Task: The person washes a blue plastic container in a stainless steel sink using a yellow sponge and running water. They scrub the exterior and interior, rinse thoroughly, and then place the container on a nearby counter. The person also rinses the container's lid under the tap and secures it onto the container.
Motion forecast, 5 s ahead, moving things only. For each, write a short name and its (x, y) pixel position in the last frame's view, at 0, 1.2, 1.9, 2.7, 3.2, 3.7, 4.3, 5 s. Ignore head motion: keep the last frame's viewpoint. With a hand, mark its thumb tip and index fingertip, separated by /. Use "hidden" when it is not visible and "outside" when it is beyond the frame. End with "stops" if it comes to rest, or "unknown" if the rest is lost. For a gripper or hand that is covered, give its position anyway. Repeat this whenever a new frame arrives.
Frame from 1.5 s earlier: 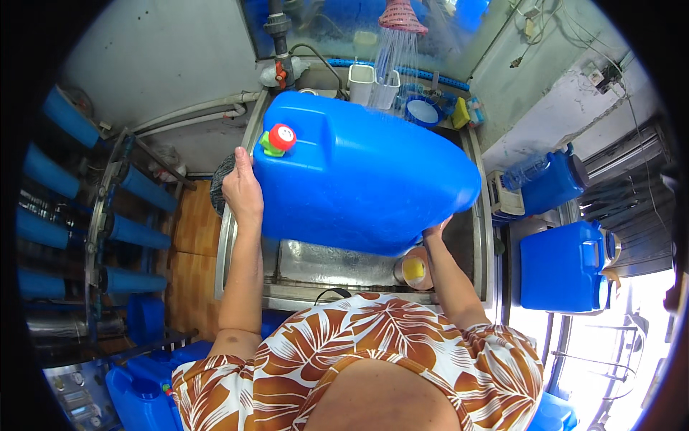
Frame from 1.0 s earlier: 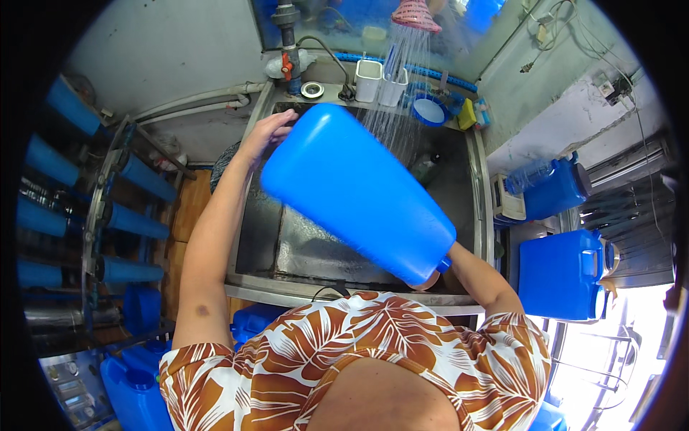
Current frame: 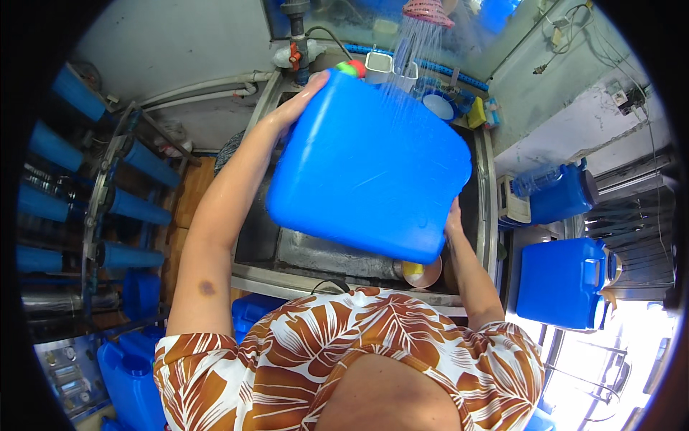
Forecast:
large blue plastic water container: (369, 167) (373, 160) (378, 158) (364, 144) (375, 155) (373, 160) (382, 162) (373, 155)
left hand: (323, 77)/(327, 88) (280, 192)/(315, 181) (277, 194)/(309, 191) (265, 190)/(298, 178) (270, 182)/(303, 182) (267, 180)/(300, 171) (281, 183)/(311, 181) (276, 202)/(306, 195)
right hand: (438, 198)/(443, 187) (430, 134)/(427, 120) (438, 128)/(434, 118) (434, 125)/(429, 112) (434, 122)/(427, 108) (437, 123)/(433, 113) (438, 125)/(431, 107) (434, 130)/(426, 115)

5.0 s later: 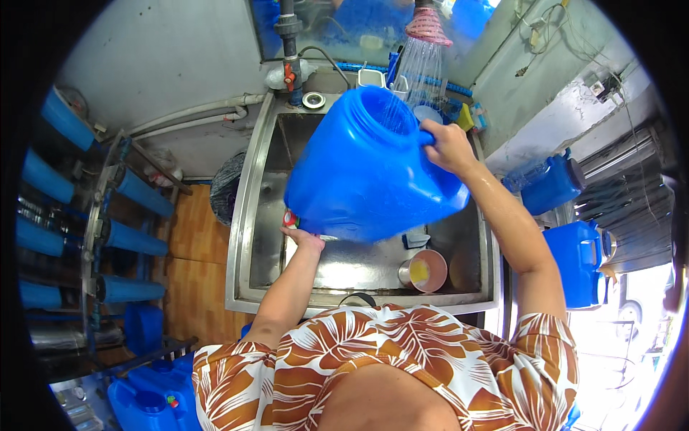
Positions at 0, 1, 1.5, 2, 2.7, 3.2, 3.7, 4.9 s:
large blue plastic water container: (371, 169) (368, 189) (380, 195) (451, 187) (392, 172) (412, 188) (382, 162) (426, 198)
left hand: (278, 224)/(306, 215) (278, 143)/(280, 168) (361, 103)/(363, 102) (418, 102)/(414, 100) (299, 70)/(304, 79) (310, 75)/(289, 83) (300, 127)/(304, 110) (281, 183)/(303, 156)
right hand: (430, 141)/(421, 127) (433, 216)/(431, 211) (414, 239)/(406, 238) (460, 254)/(449, 256) (413, 221)/(400, 224) (444, 237)/(430, 240) (451, 214)/(433, 218) (531, 238)/(520, 224)

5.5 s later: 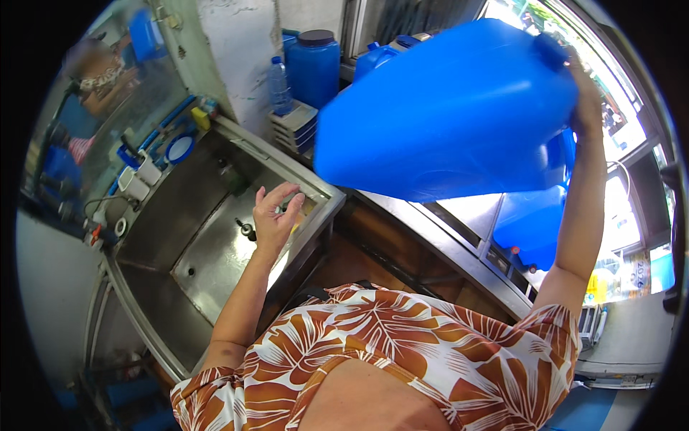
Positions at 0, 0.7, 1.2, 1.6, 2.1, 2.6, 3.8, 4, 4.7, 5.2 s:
large blue plastic water container: (447, 119) (467, 183) (448, 157) stops
round blue screw cap: (180, 149) (180, 149) (180, 149) (180, 149) (190, 156) (161, 206) (164, 237) (166, 236) (161, 239) (183, 244)
translucent white inner lid: (180, 148) (180, 148) (180, 148) (180, 148) (190, 155) hidden hidden hidden (175, 240) (151, 230)
left hand: (303, 197)/(300, 190) (316, 214)/(311, 207) (269, 239)/(263, 233) (207, 273)/(204, 268) (150, 266)/(146, 264) (120, 227)/(106, 225) (194, 240)/(163, 220) (196, 237)/(168, 220) (177, 240)/(157, 230) (175, 252)/(177, 242)
right hand: (573, 58)/(558, 62) (493, 116)/(492, 120) (402, 87)/(403, 70) (229, 188)/(216, 175) (210, 168)/(201, 160) (188, 191)/(182, 188) (181, 211)/(170, 232) (184, 209)/(170, 232) (183, 216)/(170, 236) (154, 220)/(151, 216)

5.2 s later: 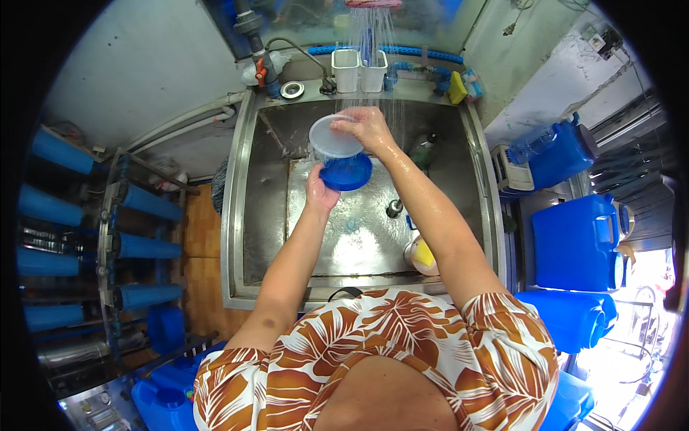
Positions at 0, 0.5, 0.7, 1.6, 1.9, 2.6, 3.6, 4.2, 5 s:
round blue screw cap: (346, 171) (364, 148) (367, 152) (343, 120) (394, 127) (393, 187) (423, 231) (570, 372) (573, 354)
translucent white inner lid: (335, 137) (370, 125) (363, 131) (361, 110) hidden hidden (348, 219) (585, 304) (593, 320)
left hand: (324, 163)/(331, 155) (349, 131)/(355, 126) (351, 128)/(358, 124) (291, 77)/(295, 83) (259, 65)/(265, 76) (373, 165)/(403, 179) (328, 187)/(343, 181) (587, 283)/(590, 270) (578, 331)/(600, 300)
right hand: (339, 125)/(337, 117) (367, 133)/(364, 112) (359, 132)/(367, 117) (357, 130)/(356, 94) (445, 128)/(407, 105) (388, 194)/(412, 165) (401, 251)/(422, 200) (562, 375)/(578, 367) (573, 360)/(580, 348)

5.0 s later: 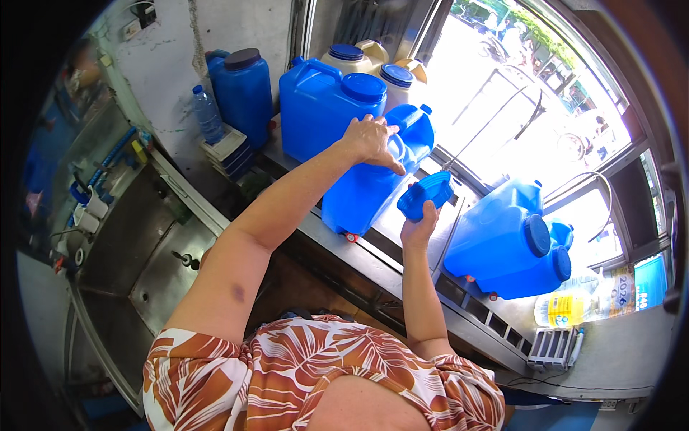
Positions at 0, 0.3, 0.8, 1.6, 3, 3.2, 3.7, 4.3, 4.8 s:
large blue plastic water container: (375, 178) (375, 178) (375, 178) (371, 168) (391, 180) (388, 183) (386, 204) (386, 209) (390, 202)
round blue screw cap: (425, 196) (420, 191) (434, 191) (413, 241) stops
translucent white inner lid: (388, 147) (389, 149) (391, 148) (375, 144) (414, 164) (410, 167) (403, 199) stops
left hand: (399, 175)/(393, 127) (401, 172)/(393, 128) (407, 173)/(393, 128) (375, 144)/(371, 129) (415, 153)/(424, 141) (411, 158)/(421, 149) (398, 186)/(404, 162) (389, 201)/(393, 179) (391, 200)/(390, 174)
right hand: (428, 201)/(436, 182) (423, 193)/(431, 177) (450, 197)/(437, 178) (429, 236)/(428, 239) (429, 166)/(441, 159) (414, 170)/(425, 168) (412, 197)/(426, 192) (397, 211)/(415, 185) (398, 204)/(410, 187)

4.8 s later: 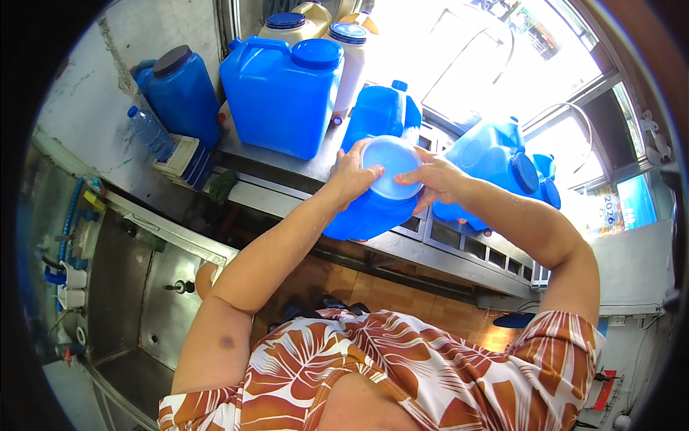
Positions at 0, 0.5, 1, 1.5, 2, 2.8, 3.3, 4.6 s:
large blue plastic water container: (377, 170) (382, 165) (380, 161) (377, 163) (376, 160) (362, 155) (363, 155) (370, 160)
translucent white inner lid: (392, 167) (399, 165) (399, 167) (394, 165) (394, 166) (382, 150) (382, 151) (401, 149)
left hand: (380, 170)/(370, 141) (386, 166)/(377, 143) (389, 166)/(381, 140) (387, 152)/(380, 141) (386, 151)/(377, 139) (396, 172)/(371, 115) (397, 175)/(377, 111) (412, 183)/(391, 123)
right hand: (393, 176)/(397, 151) (400, 150)/(401, 167) (397, 150)/(409, 157) (390, 155)/(402, 161) (388, 156)/(406, 158) (386, 126)/(396, 108) (386, 123)/(385, 120) (404, 133)/(407, 134)

